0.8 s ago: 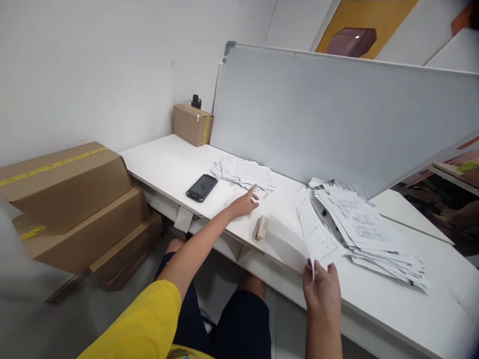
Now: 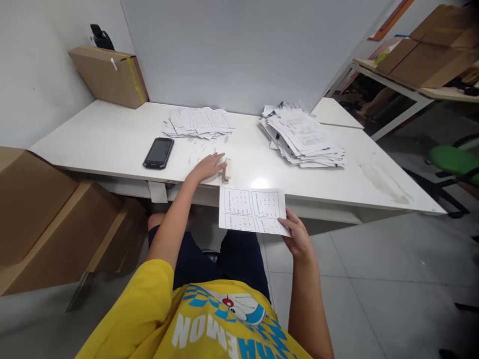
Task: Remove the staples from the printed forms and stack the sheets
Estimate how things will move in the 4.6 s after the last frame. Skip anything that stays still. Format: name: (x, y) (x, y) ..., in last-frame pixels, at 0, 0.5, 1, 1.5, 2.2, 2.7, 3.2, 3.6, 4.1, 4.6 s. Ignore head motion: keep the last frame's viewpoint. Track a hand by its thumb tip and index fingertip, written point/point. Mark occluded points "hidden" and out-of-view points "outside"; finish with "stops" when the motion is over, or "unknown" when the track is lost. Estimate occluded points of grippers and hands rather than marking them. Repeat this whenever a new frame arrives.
printed paper form: (253, 210) (255, 204) (255, 200) (261, 198) (255, 203) (255, 200) (255, 201) (257, 197) (311, 138) (296, 127)
left hand: (227, 164)/(226, 156) (229, 165)/(227, 155) (234, 168)/(232, 153) (232, 169)/(237, 158) (232, 172)/(230, 159) (232, 172)/(232, 160) (233, 172)/(231, 158) (233, 171)/(231, 160) (230, 166)/(227, 161) (231, 166)/(226, 162)
right hand: (277, 217)/(275, 203) (279, 212)/(281, 197) (279, 207)/(280, 192) (287, 205)/(288, 188) (280, 208)/(279, 193) (281, 207)/(278, 192) (281, 207)/(279, 192) (283, 209)/(282, 194) (323, 159)/(340, 150) (305, 150)/(321, 150)

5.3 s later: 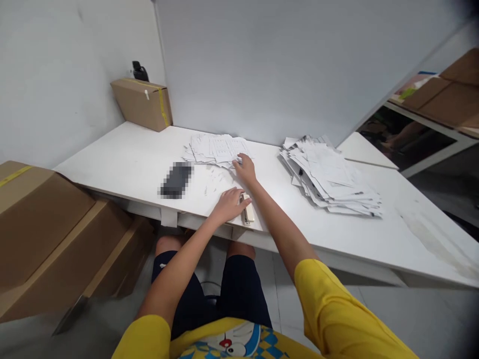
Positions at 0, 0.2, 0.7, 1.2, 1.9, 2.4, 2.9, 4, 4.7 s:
printed paper form: (229, 150) (227, 151) (228, 149) (253, 137) (232, 164) (231, 172) (241, 174) (258, 192) (288, 263)
left hand: (251, 199)/(248, 195) (248, 196)/(248, 195) (247, 196)/(248, 196) (238, 187)/(242, 190) (228, 181)/(226, 180) (232, 188)/(228, 182) (233, 188)/(234, 183) (241, 190)/(240, 177) (255, 207)/(256, 192)
right hand: (236, 161)/(238, 155) (225, 162)/(234, 154) (233, 160)/(236, 156) (258, 149)/(259, 163) (258, 168)/(263, 153) (253, 177)/(248, 164) (254, 174)/(253, 160) (271, 183)/(271, 181) (306, 258)/(305, 254)

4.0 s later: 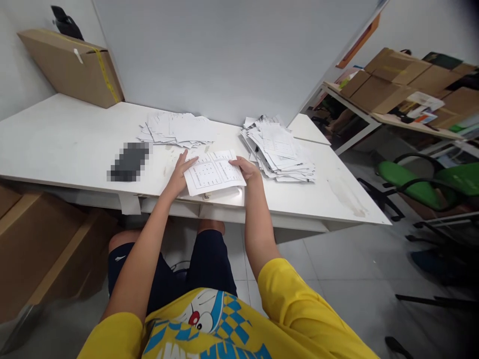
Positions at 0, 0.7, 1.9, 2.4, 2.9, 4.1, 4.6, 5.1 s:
printed paper form: (214, 173) (240, 231) (234, 222) (237, 222) (237, 220) (239, 220) (238, 220) (251, 210)
left hand: (197, 171)/(196, 158) (210, 185)/(212, 172) (211, 184)/(213, 172) (211, 184)/(214, 172) (213, 185)/(216, 175) (212, 188)/(217, 189) (213, 190)/(219, 189) (212, 186)/(218, 184)
right hand: (225, 162)/(226, 161) (253, 224)/(254, 221) (254, 212)/(252, 208) (256, 213)/(254, 209) (255, 210)/(253, 203) (257, 210)/(254, 200) (257, 209)/(253, 199) (278, 197)/(271, 193)

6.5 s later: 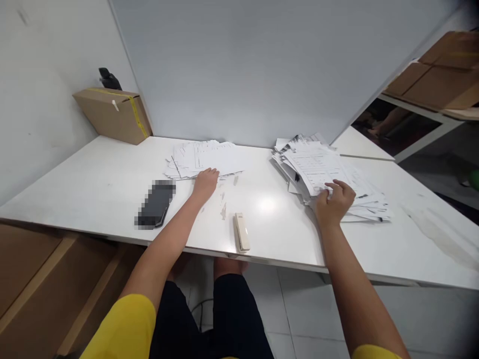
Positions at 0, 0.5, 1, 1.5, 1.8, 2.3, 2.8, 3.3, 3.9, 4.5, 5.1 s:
printed paper form: (218, 159) (223, 161) (228, 162) (243, 175) (246, 175) (247, 170) (258, 170) (284, 293) (291, 278) (298, 290) (293, 280)
left hand: (216, 177)/(220, 175) (217, 177)/(223, 175) (215, 177)/(221, 175) (219, 168)/(210, 177) (227, 177)/(214, 172) (229, 177)/(221, 182) (225, 177)/(223, 189) (248, 225)/(245, 209) (252, 239)/(246, 213) (251, 235)/(248, 213) (252, 233)/(248, 212)
right hand: (323, 192)/(321, 187) (323, 191)/(319, 186) (324, 189)/(317, 183) (271, 182)/(275, 168) (273, 172)/(272, 165) (270, 178)/(268, 169) unknown

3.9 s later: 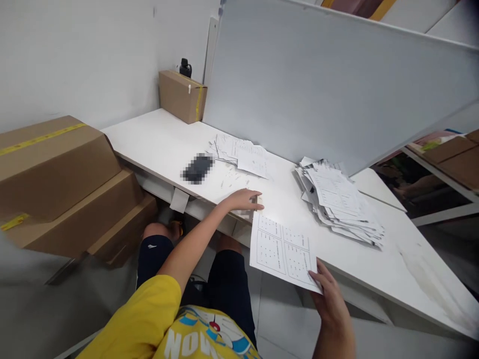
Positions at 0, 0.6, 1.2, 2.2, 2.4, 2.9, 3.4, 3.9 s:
printed paper form: (283, 251) (286, 259) (284, 252) (277, 246) (308, 248) (350, 196) (336, 189) (339, 187)
left hand: (265, 208)/(262, 194) (265, 206)/(265, 195) (265, 205)/(264, 194) (268, 203)/(270, 197) (267, 203)/(270, 195) (266, 204)/(267, 197) (249, 175)/(246, 159) (249, 163)/(245, 150)
right hand: (306, 267)/(306, 255) (314, 278)/(313, 263) (314, 270)/(313, 257) (307, 267)/(305, 255) (336, 274)/(344, 265) (359, 217)/(369, 217) (320, 209)/(335, 204) (278, 193)/(283, 183)

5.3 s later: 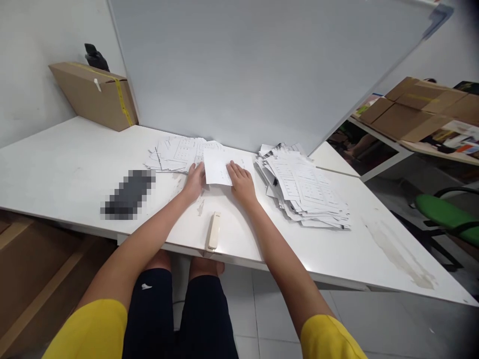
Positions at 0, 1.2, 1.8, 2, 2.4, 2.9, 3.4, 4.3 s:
printed paper form: (222, 167) (226, 167) (230, 172) (226, 165) (220, 172) (220, 166) (220, 166) (229, 167)
left hand: (201, 160)/(198, 158) (202, 155)/(206, 157) (211, 172)/(211, 168) (209, 162)/(210, 160) (206, 159)/(207, 158) (206, 164)/(201, 154) (215, 169)/(212, 166) (213, 170)/(212, 168)
right hand: (238, 184)/(227, 165) (243, 185)/(231, 164) (251, 179)/(245, 163) (248, 177)/(242, 166) (240, 184)/(224, 171) (241, 183)/(226, 170) (237, 184)/(222, 171) (246, 171)/(244, 162)

